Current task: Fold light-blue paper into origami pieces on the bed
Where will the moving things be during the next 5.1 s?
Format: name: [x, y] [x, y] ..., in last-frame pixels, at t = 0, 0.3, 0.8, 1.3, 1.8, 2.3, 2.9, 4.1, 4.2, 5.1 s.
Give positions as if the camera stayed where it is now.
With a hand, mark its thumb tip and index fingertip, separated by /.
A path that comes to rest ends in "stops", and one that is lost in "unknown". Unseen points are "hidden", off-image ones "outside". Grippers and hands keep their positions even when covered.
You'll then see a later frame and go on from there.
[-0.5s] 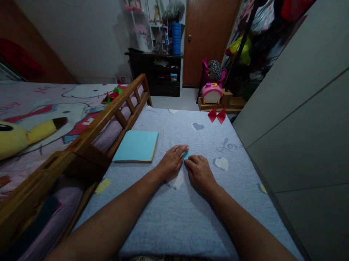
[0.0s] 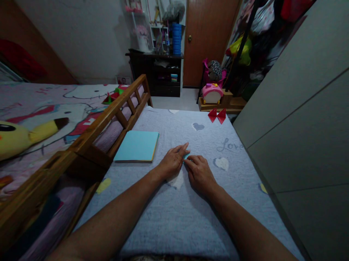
left hand: [184, 159]/[190, 143] [183, 160]/[189, 143] [181, 160]/[189, 144] [181, 161]/[185, 146] [181, 159]/[184, 147] [179, 159]/[182, 146] [180, 161]/[184, 148] [181, 159]/[184, 154] [181, 160]/[183, 156] [186, 160]/[187, 160]
right hand: [188, 167]/[183, 164] [187, 166]/[183, 166] [190, 166]/[184, 167] [190, 168]/[183, 165] [189, 168]/[182, 167] [189, 168]/[182, 166] [193, 169]/[187, 168] [193, 162]/[190, 159] [193, 163]/[190, 160] [193, 160]/[192, 162]

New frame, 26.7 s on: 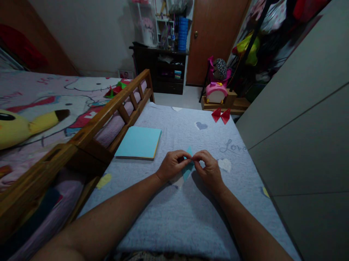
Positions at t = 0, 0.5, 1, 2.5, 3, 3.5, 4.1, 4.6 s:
right hand: [196, 160]/[192, 162] [196, 160]/[193, 163] [195, 161]/[192, 162] [194, 159]/[197, 159] [195, 160]/[196, 158] [197, 159]/[198, 156] [195, 162]/[193, 163] [196, 162]/[193, 165]

